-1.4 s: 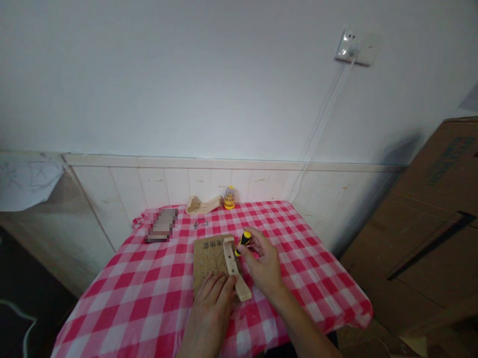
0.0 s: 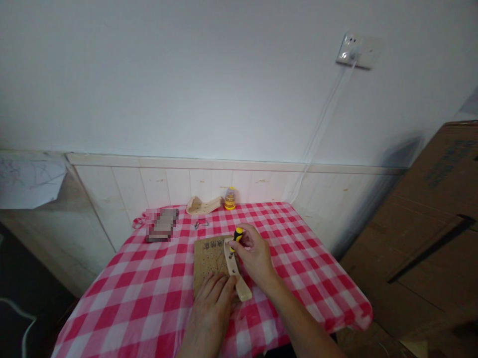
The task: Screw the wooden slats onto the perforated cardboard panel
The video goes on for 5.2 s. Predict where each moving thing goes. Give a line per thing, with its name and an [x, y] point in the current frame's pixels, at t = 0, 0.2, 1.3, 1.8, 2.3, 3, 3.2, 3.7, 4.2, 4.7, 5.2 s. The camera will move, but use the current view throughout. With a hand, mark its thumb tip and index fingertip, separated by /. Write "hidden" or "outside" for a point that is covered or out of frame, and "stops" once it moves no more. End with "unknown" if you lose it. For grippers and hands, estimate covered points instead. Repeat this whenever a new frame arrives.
yellow and black screwdriver: [236, 241] [237, 242] [240, 251] [242, 251] [241, 239] [237, 239] [236, 240] [237, 239] [244, 243] [243, 251] [244, 252]
right hand: [232, 240]/[234, 227] [233, 241]/[237, 228] [239, 254]/[235, 237] [236, 253]/[240, 242] [239, 240]/[242, 225] [234, 241]/[234, 223] [233, 241]/[230, 224] [230, 241]/[233, 230] [238, 243]/[240, 226] [239, 252]/[239, 234] [237, 253]/[240, 244]

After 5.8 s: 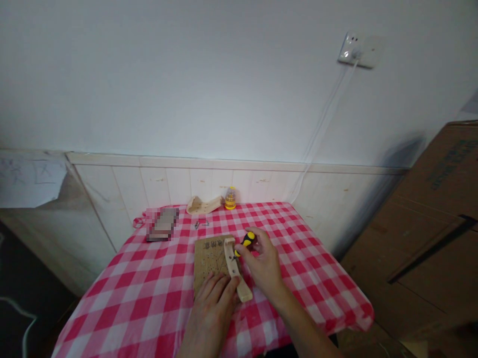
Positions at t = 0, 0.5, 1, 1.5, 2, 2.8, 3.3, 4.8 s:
yellow and black screwdriver: [246, 244] [240, 238] [237, 239] [238, 241] [246, 249] [243, 251] [243, 250] [239, 239]
right hand: [239, 243]/[243, 232] [234, 240]/[236, 223] [230, 240]/[233, 229] [233, 240]/[234, 231] [241, 250]/[241, 237] [242, 255]/[237, 238] [239, 255]/[238, 242] [235, 239]/[237, 226]

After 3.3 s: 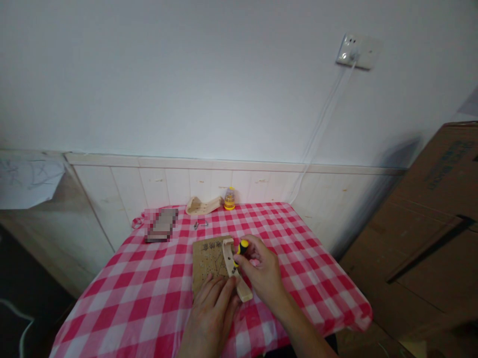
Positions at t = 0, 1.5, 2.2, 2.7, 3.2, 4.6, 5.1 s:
yellow and black screwdriver: [242, 251] [239, 239] [236, 239] [237, 239] [244, 250] [242, 252] [244, 247]
right hand: [238, 255]/[237, 242] [234, 239]/[236, 226] [231, 240]/[232, 227] [232, 239]/[237, 227] [240, 253]/[241, 239] [236, 255]/[241, 245] [237, 247]/[244, 240]

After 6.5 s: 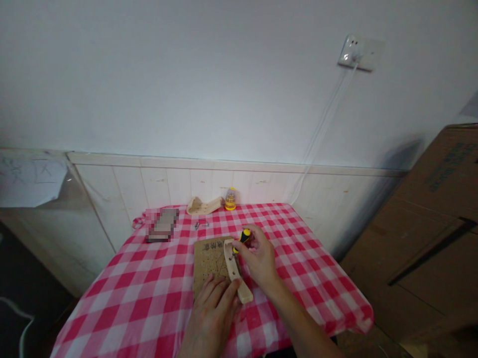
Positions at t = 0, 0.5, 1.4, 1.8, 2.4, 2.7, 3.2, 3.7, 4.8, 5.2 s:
yellow and black screwdriver: [243, 240] [247, 250] [244, 253] [247, 247] [242, 240] [238, 239] [237, 239] [243, 243] [247, 248] [249, 248]
right hand: [235, 240]/[240, 230] [240, 254]/[240, 238] [235, 253]/[242, 248] [240, 247]/[244, 244] [236, 240]/[237, 228] [236, 242]/[235, 221] [232, 242]/[233, 230] [237, 244]/[239, 231] [244, 247]/[244, 231] [246, 246]/[247, 232]

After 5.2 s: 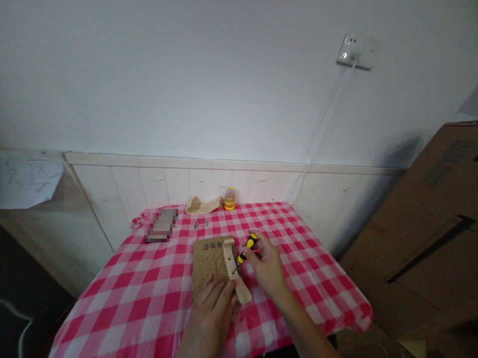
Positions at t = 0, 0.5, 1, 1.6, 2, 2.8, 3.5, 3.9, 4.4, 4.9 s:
yellow and black screwdriver: [248, 248] [240, 258] [242, 254] [242, 254] [242, 255] [267, 255] [256, 292] [265, 241] [285, 304] [298, 307]
perforated cardboard panel: [214, 271] [214, 271] [214, 271] [214, 271] [214, 271] [214, 271] [214, 276] [224, 269] stops
curved wooden slat: [232, 268] [232, 268] [232, 268] [232, 268] [232, 268] [232, 268] [232, 264] [237, 249] stops
left hand: [232, 295]/[237, 282] [233, 295]/[237, 281] [233, 295]/[237, 281] [232, 296]/[235, 283] [230, 295]/[236, 288] [226, 293]/[230, 278] [219, 236]/[218, 237] [211, 249]/[209, 241] unknown
right hand: [245, 245]/[246, 231] [239, 262]/[230, 247] [238, 261]/[235, 249] [231, 261]/[240, 251] [235, 258]/[232, 242] [266, 249]/[264, 234] [241, 288]/[238, 277] [259, 244]/[252, 240] [277, 313]/[265, 280] [290, 294]/[280, 293]

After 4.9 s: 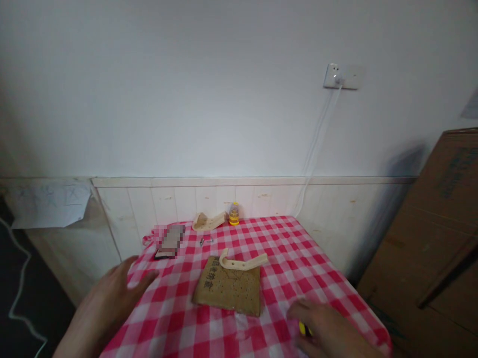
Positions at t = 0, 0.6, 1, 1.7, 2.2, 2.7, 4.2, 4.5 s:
yellow and black screwdriver: [304, 329] [271, 252] [270, 260] [272, 259] [271, 260] [272, 259] [260, 248] [254, 246]
perforated cardboard panel: [229, 285] [229, 285] [228, 290] [229, 291] [229, 292] [229, 291] [232, 298] [233, 299]
left hand: [161, 253]/[150, 245] [231, 235]/[230, 238] [226, 266]/[224, 261] [228, 278]/[224, 261] [228, 278]/[224, 268] [227, 278]/[224, 267] [230, 274]/[225, 275] [230, 274]/[227, 273]
right hand: [295, 314]/[284, 313] [262, 244]/[257, 243] [257, 262]/[256, 253] [258, 261]/[259, 259] [258, 262]/[258, 258] [258, 261]/[257, 256] [262, 233]/[262, 234] [250, 238]/[252, 238]

